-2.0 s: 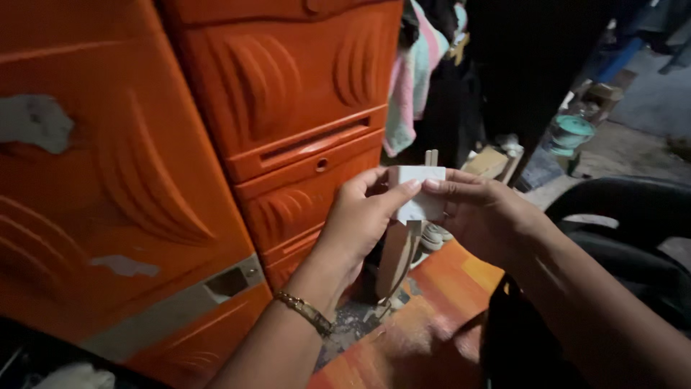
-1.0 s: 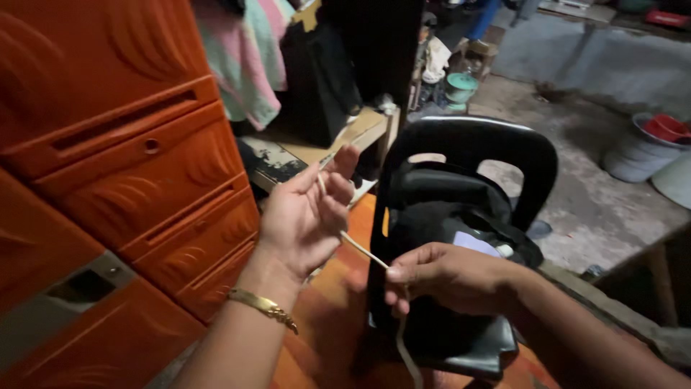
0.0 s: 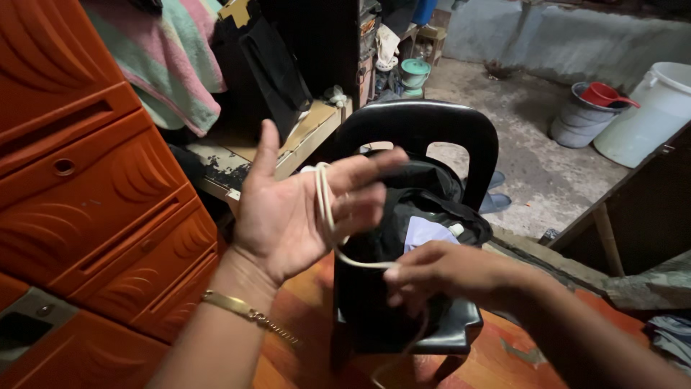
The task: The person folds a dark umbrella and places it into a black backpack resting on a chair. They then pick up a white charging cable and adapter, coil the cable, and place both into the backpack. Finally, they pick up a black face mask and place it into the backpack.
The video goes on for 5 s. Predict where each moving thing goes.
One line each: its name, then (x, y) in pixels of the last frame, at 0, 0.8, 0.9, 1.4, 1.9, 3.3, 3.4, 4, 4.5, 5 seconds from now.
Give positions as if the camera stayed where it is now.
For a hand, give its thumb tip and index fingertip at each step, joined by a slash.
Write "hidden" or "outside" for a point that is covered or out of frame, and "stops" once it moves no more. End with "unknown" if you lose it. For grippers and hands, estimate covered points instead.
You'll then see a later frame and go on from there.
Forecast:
white charger with cable: (326, 211) (343, 201) (340, 206) (373, 281) (359, 231) (383, 296) (389, 283) (403, 211) (402, 229) (394, 240)
left hand: (254, 122)/(379, 153) (229, 127)/(383, 147) (227, 124)/(395, 148) (384, 198)/(397, 238) (348, 161)/(408, 168) (415, 243)/(402, 271) (412, 231)/(401, 259) (351, 191)/(372, 195) (351, 204)/(361, 207) (343, 214)/(351, 216)
right hand: (392, 271)/(393, 293) (385, 256)/(360, 289) (389, 276)/(378, 309) (418, 231)/(417, 251) (384, 304)/(386, 324) (426, 262)/(391, 198) (420, 267)/(387, 230) (434, 195)/(417, 200) (424, 214)/(410, 223) (410, 233)/(395, 235)

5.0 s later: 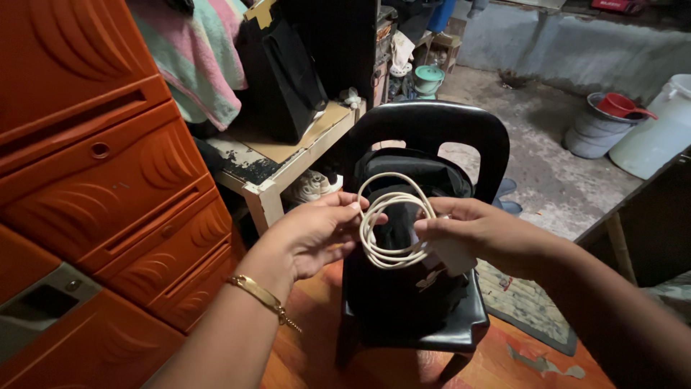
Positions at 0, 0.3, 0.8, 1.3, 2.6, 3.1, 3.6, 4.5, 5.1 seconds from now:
white charger with cable: (404, 225) (403, 225) (403, 237) (434, 277) (402, 243) (384, 278) (388, 259) stops
black backpack: (412, 265) (412, 265) (412, 265) (412, 265) (378, 196) (375, 196) (384, 193) (405, 225) (415, 235)
left hand: (355, 203)/(362, 206) (366, 197)/(376, 201) (390, 260)/(388, 257) (405, 305)/(405, 281) (368, 318)/(397, 316) (373, 303)/(394, 306) (378, 280)/(399, 281) (393, 304)/(390, 296) outside/(564, 380)
right hand: (419, 222)/(404, 226) (414, 220)/(405, 226) (415, 243)/(426, 243) (447, 286)/(438, 286) (435, 274)/(435, 271) (404, 318)/(408, 278) (449, 293)/(447, 266) (475, 327)/(469, 317) outside

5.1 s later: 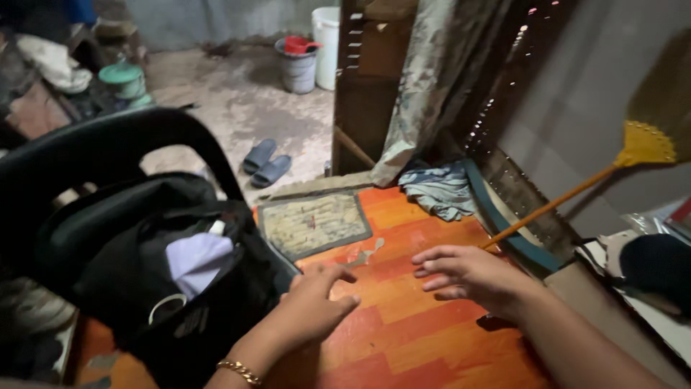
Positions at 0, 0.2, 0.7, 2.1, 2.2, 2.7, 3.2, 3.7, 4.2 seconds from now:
black backpack: (167, 276) (167, 276) (167, 276) (167, 276) (167, 276) (167, 276) (167, 276) (167, 276) (135, 275)
black and beige padded garment bundle: (656, 265) (656, 265) (656, 265) outside outside (642, 164) (369, 259) (154, 239) (134, 131)
left hand: (354, 299)/(350, 279) (382, 276)/(379, 263) (452, 258)/(451, 256) outside outside (526, 148)/(520, 164) (314, 231)/(330, 237) (197, 231)/(200, 202) (96, 206)/(72, 214)
right hand: (431, 264)/(419, 265) (476, 262)/(464, 265) (566, 261)/(546, 264) outside outside (588, 144)/(533, 168) (353, 214)/(331, 244) (225, 223)/(178, 208) (179, 136)/(187, 155)

